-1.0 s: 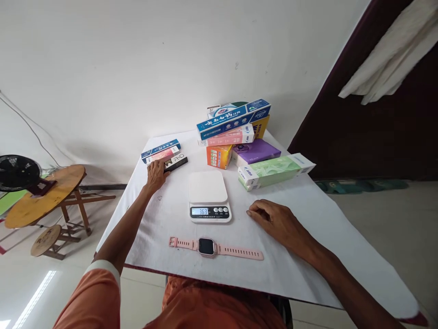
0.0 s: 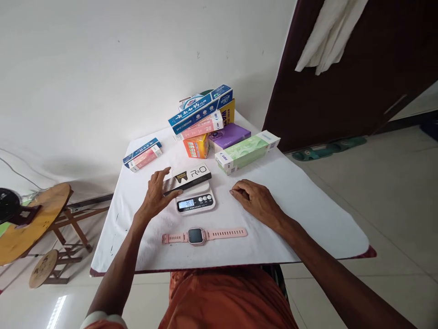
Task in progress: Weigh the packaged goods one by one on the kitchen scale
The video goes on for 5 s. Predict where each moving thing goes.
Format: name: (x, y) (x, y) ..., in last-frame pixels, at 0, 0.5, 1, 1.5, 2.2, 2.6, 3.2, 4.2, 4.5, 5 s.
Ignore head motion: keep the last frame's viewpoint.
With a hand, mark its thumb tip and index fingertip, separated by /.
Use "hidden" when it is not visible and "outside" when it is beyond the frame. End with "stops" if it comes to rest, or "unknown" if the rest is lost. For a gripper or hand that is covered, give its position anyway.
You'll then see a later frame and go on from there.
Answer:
black and white R&O box: (188, 179) (191, 173) (236, 132) (227, 133) stops
pink toothpaste box: (145, 158) (145, 158) (145, 158) (145, 158) (147, 159) (152, 168) (188, 180) (192, 177) (217, 155) (240, 139)
left hand: (179, 189)/(172, 170) (181, 184)/(177, 176) (226, 146)/(220, 138) (215, 146)/(203, 133) (151, 167)/(143, 161) (152, 179)/(145, 173) (177, 192)/(174, 179) (182, 187)/(178, 176) (211, 168)/(198, 157) (243, 151)/(226, 135)

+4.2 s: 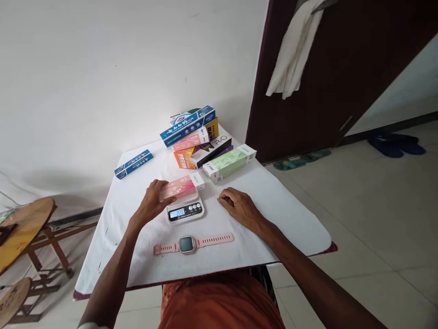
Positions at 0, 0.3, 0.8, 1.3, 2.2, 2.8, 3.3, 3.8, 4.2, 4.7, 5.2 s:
pink toothpaste box: (182, 187) (204, 166) (223, 152) stops
blue toothpaste box: (133, 164) (133, 164) (133, 164) (137, 164) (151, 185) (176, 190) (176, 190) (182, 185) (179, 179) (213, 139) (212, 142)
left hand: (174, 197)/(169, 186) (199, 178)/(188, 168) (226, 162)/(211, 149) (137, 172)/(126, 163) (144, 199)/(136, 190) (151, 185)/(148, 177) (131, 186)/(135, 186) (173, 198)/(167, 186) (169, 194)/(161, 182) (209, 148)/(199, 142) (205, 147)/(197, 142)

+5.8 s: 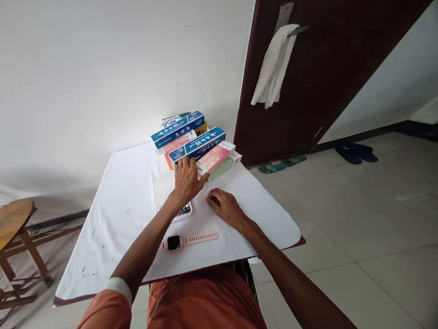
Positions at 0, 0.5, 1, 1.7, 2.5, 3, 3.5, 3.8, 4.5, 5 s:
pink toothpaste box: (213, 159) (216, 163) (164, 196) (163, 192) (127, 182) (124, 167) (120, 165) stops
blue toothpaste box: (198, 146) (198, 146) (198, 146) (198, 146) (198, 146) (198, 146) (198, 146) (203, 141) (170, 185) (168, 186)
left hand: (206, 173)/(197, 164) (210, 174)/(203, 166) (158, 208)/(153, 195) (131, 192)/(120, 177) (121, 190)/(118, 182) (119, 174)/(116, 169) (172, 156)/(168, 146) (198, 153)/(192, 145) (162, 195)/(158, 183) (159, 197)/(156, 180)

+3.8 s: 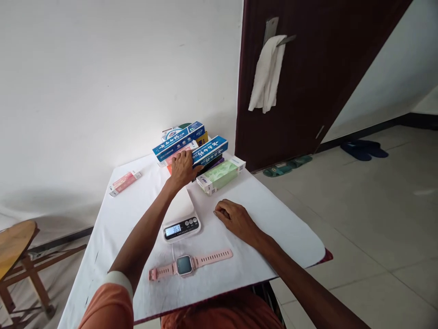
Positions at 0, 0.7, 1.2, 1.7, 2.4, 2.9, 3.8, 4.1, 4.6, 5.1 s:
blue toothpaste box: (205, 152) (174, 200) (173, 201) (175, 201) (128, 190) (127, 183) (123, 187) stops
green toothpaste box: (221, 173) (221, 173) (221, 173) (221, 173) (221, 173) (221, 173) (220, 175) (179, 193) (172, 204) (169, 207)
left hand: (202, 164)/(194, 155) (167, 211)/(162, 198) (164, 213)/(160, 195) (165, 215)/(162, 199) (118, 200)/(117, 192) (123, 185)/(120, 181) (213, 187)/(210, 175) (173, 207)/(168, 192) (166, 217)/(163, 203) (147, 204)/(139, 188)

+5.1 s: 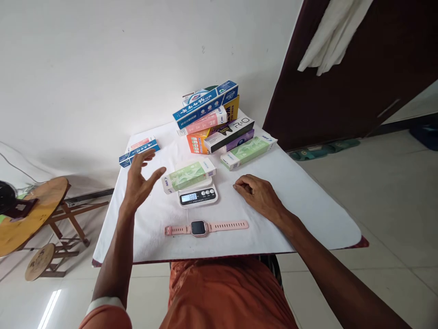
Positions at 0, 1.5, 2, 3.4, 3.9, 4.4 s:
green toothpaste box: (189, 175) (143, 139) (136, 140) stops
green toothpaste box: (248, 151) (248, 151) (248, 151) (200, 175) (199, 174) (149, 150)
left hand: (167, 169)/(158, 153) (141, 145)/(135, 137) (233, 158)/(228, 151) (189, 186)/(190, 171) (191, 186)/(187, 165) (144, 162)/(140, 151)
right hand: (236, 185)/(238, 190) (236, 182)/(238, 188) (239, 184)/(238, 190) (236, 189)/(240, 192) (234, 176)/(242, 183) (235, 177)/(242, 184)

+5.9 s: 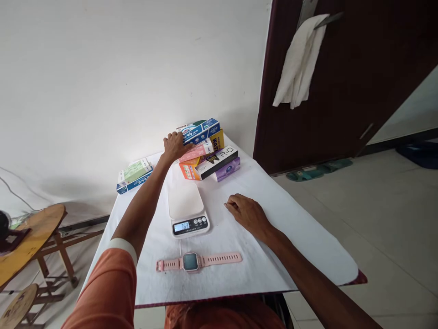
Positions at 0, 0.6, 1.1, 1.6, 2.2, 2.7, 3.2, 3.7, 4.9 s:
long blue toothpaste box: (196, 133) (182, 182) (185, 198) (184, 200) (131, 173) (133, 165) stops
pink toothpaste box: (195, 151) (195, 151) (195, 151) (195, 151) (195, 151) (195, 151) (195, 151) (201, 147) (188, 200)
left hand: (193, 144)/(184, 138) (173, 195)/(167, 180) (177, 208)/(174, 192) (176, 205)/(170, 186) (129, 182)/(124, 175) (131, 170)/(130, 165) (177, 155)/(172, 144) (200, 155)/(200, 145) (191, 210)/(190, 186)

